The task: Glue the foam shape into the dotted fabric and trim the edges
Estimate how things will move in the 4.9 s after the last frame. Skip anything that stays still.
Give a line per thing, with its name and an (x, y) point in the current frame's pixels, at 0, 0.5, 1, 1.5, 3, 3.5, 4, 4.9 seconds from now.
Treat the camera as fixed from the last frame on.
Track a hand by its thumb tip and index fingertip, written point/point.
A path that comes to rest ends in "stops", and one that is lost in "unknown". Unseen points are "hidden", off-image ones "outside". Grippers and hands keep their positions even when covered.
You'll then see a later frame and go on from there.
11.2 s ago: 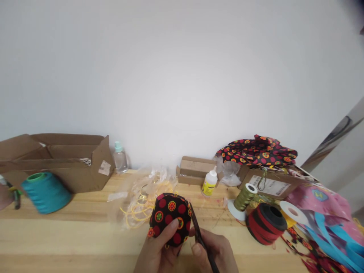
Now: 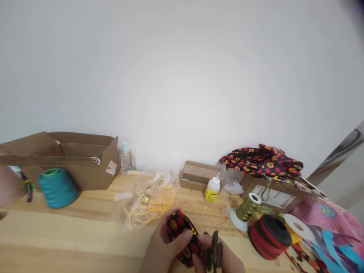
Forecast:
foam shape covered in dotted fabric: (183, 238) (182, 239) (181, 237) (170, 228) (178, 233) stops
black scissors: hidden hidden (211, 243) (197, 247) (204, 253) stops
left hand: (188, 228)/(179, 211) (188, 228)/(176, 208) (186, 225)/(174, 207) (177, 217)/(160, 197) (187, 224)/(169, 200) (187, 225)/(169, 201) (187, 225)/(170, 202) (186, 224)/(171, 207)

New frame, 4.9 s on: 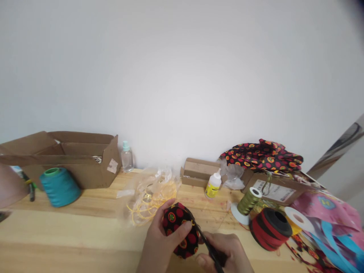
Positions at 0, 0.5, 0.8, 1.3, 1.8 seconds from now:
black scissors: (209, 246) (209, 245) (216, 233) (209, 241) (209, 244)
left hand: (188, 218)/(173, 202) (187, 217)/(172, 200) (187, 216)/(173, 200) (185, 213)/(170, 197) (186, 215)/(169, 195)
right hand: (193, 266)/(195, 255) outside/(195, 238) (209, 251)/(201, 229) (198, 267)/(205, 246) (199, 272)/(205, 248)

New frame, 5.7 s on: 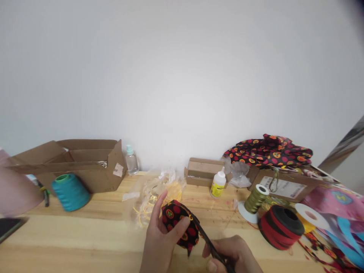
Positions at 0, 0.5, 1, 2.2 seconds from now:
foam shape covered in dotted fabric: (181, 224) (181, 224) (179, 224) (194, 236)
black scissors: hidden hidden (213, 244) (229, 233)
left hand: (187, 213)/(164, 193) (186, 212)/(165, 194) (184, 211)/(163, 194) (201, 224)/(182, 199)

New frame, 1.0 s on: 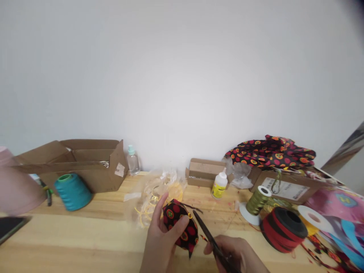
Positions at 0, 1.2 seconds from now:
foam shape covered in dotted fabric: (180, 225) (196, 237)
black scissors: (214, 246) (231, 235)
left hand: (186, 212)/(164, 194) (203, 225)/(183, 200)
right hand: outside/(204, 262) (210, 237)/(213, 221)

